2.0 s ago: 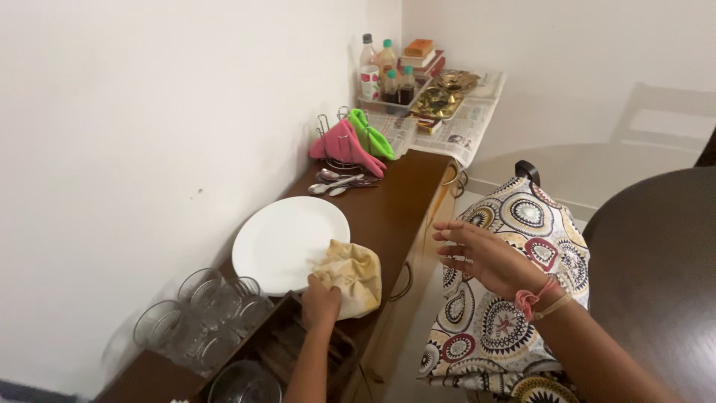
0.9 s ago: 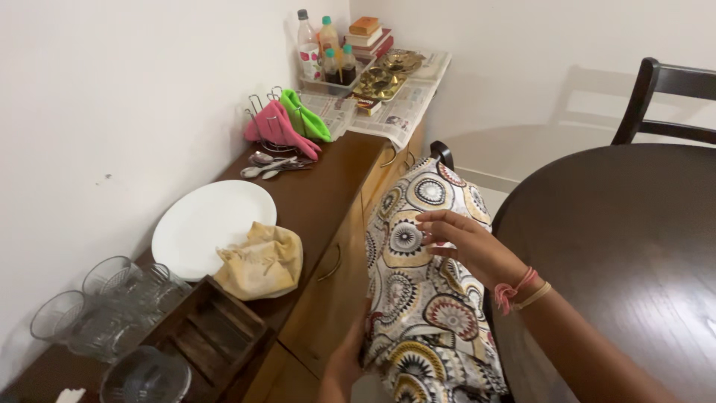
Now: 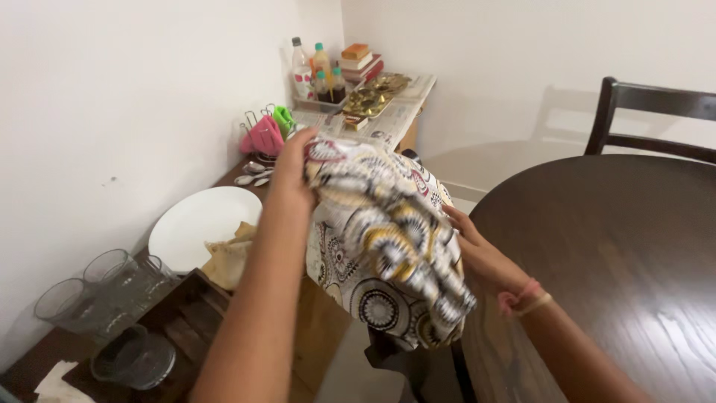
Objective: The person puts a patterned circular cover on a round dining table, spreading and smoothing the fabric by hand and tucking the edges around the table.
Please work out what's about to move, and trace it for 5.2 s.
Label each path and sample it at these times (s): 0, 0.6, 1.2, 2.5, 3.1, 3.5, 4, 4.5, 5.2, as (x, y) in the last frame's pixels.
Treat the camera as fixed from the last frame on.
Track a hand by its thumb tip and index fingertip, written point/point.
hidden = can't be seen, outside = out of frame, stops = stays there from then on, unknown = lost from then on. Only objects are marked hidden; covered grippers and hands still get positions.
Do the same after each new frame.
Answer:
patterned round tablecloth with lace edge: (383, 235) (422, 207) (661, 264) outside outside outside outside outside outside
left hand: (315, 127)/(323, 132) (363, 97)/(383, 101) (592, 188)/(594, 167) (675, 308)/(649, 293) (613, 253)/(543, 199) (665, 233)/(621, 230) (643, 240)/(589, 223) (604, 120)/(606, 121) (561, 202)/(568, 200)
right hand: (445, 228)/(445, 213) (511, 236)/(498, 239) outside outside outside outside outside outside outside

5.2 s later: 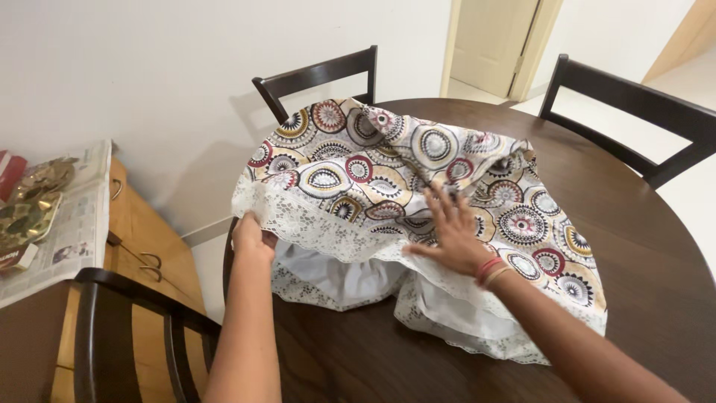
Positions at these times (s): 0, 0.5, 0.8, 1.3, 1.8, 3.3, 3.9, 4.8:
patterned round tablecloth with lace edge: (420, 224) (430, 233) (434, 224) (460, 220) (445, 256) (388, 280) (381, 276) (397, 168)
left hand: (253, 212)/(259, 204) (299, 274)/(310, 270) (293, 257)/(258, 245) (280, 204)/(266, 204) (276, 288)/(258, 226) (185, 286)/(200, 287) (171, 300)/(170, 300) (234, 166)/(228, 175)
right hand: (410, 245)/(434, 187) (454, 233)/(444, 224) (520, 205)/(511, 198) (609, 158)/(595, 168) (526, 222)/(518, 212) (414, 232)/(437, 227) (449, 220)/(466, 201) (423, 204)/(434, 154)

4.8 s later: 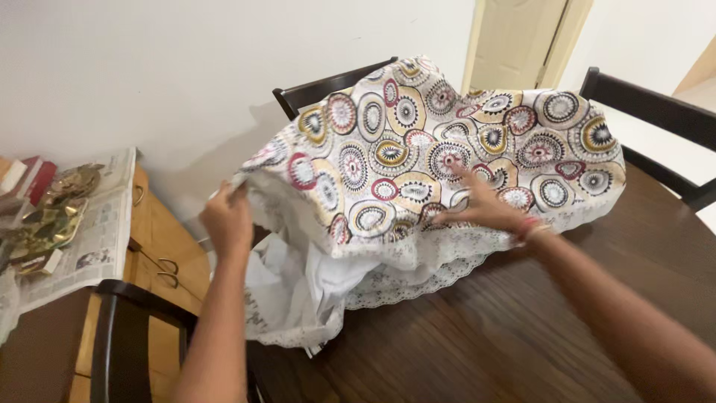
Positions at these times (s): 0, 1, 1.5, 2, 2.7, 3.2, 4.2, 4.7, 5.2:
patterned round tablecloth with lace edge: (414, 185) (479, 249) (555, 302) (533, 180) (451, 250) (432, 281) (440, 272) (439, 269) (430, 275)
left hand: (244, 182)/(238, 190) (299, 221)/(295, 250) (418, 215)/(416, 235) (391, 73)/(383, 63) (245, 266)/(236, 263) (223, 283)/(198, 274) (394, 202)/(358, 197) (401, 241)/(362, 214) (393, 250)/(362, 239)
right hand: (442, 224)/(455, 168) (671, 211)/(643, 212) (662, 378)/(664, 374) (622, 288)/(678, 252) (576, 320)/(543, 303) (567, 204)/(570, 165) (463, 231)/(453, 224) (461, 189)/(456, 188) (454, 226)/(461, 216)

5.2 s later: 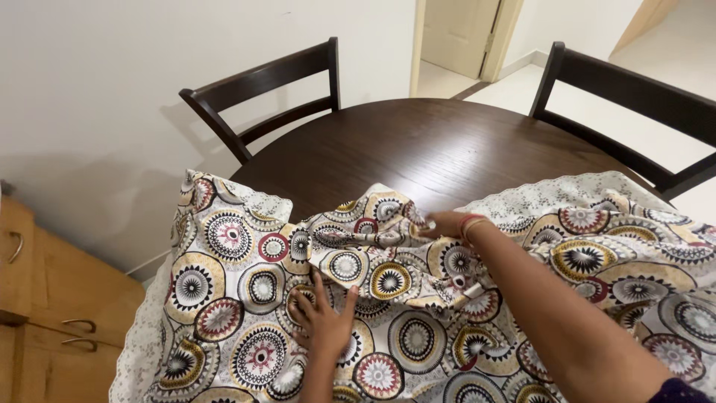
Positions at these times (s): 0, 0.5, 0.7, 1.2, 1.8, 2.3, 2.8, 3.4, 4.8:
patterned round tablecloth with lace edge: (397, 302) (394, 283) (388, 257) (380, 249) (391, 248) (386, 221) (374, 187) (407, 261) (450, 338)
left hand: (352, 286)/(312, 273) (307, 299)/(276, 287) (290, 296)/(259, 287) (262, 306)/(237, 301) (302, 210)/(267, 198) (247, 141)/(248, 152) (245, 107)/(227, 68) (267, 294)/(256, 267) outside
right hand: (418, 237)/(424, 222) (456, 119)/(457, 116) (487, 43)/(482, 36) (454, 129)/(463, 115) (462, 206)/(460, 190) (486, 134)/(490, 133) (451, 137)/(463, 102) (484, 227)/(471, 214) outside

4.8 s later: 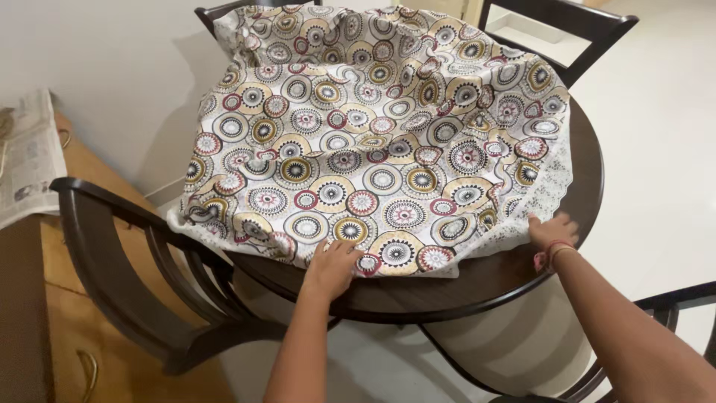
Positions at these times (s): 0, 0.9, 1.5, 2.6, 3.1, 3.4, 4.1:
patterned round tablecloth with lace edge: (380, 146) (373, 105) (382, 151) (383, 165) (391, 172) (418, 166) (436, 171)
left hand: (349, 274)/(361, 250) (265, 217)/(283, 166) (257, 263)/(267, 267) (291, 298)/(255, 277) (366, 260)/(347, 242) (421, 250)/(403, 239) (430, 260)/(419, 260)
right hand: (529, 213)/(565, 214) (605, 71)/(615, 79) (600, 164)/(630, 157) (568, 234)/(569, 213) (544, 222)/(531, 221) (573, 200)/(558, 202) (555, 201)/(543, 202)

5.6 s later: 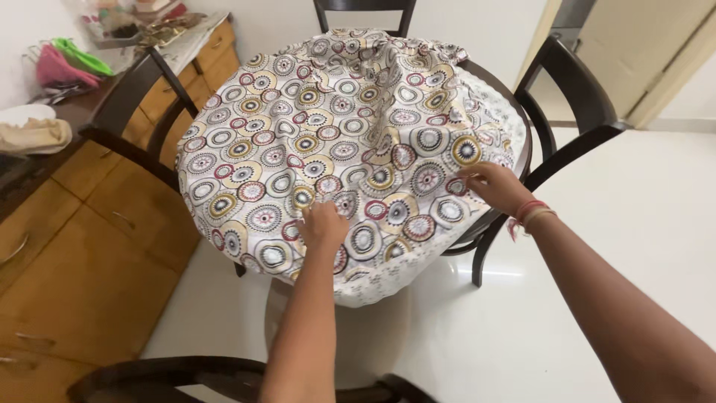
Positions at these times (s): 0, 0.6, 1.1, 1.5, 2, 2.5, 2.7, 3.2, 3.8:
patterned round tablecloth with lace edge: (347, 157) (367, 155) (364, 162) (366, 158) (374, 150) (382, 145) stops
dark wooden dining chair: (565, 112) (565, 112) (565, 112) (565, 112) (565, 112) (585, 85) (584, 88) (626, 82) (692, 89)
left hand: (340, 217)/(333, 211) (442, 231)/(431, 203) (464, 236)/(451, 210) (454, 226)/(453, 227) (464, 216)/(458, 212) (500, 184)/(492, 165) (556, 172)/(540, 143) (602, 154)/(590, 141) (674, 156)/(661, 141)
right hand: (463, 180)/(457, 174) (513, 179)/(507, 177) (501, 175)/(498, 172) (511, 138)/(496, 154) (525, 123)/(525, 122) (576, 110)/(593, 91) (572, 110)/(576, 112) (568, 120)/(567, 108) (640, 119)/(639, 106)

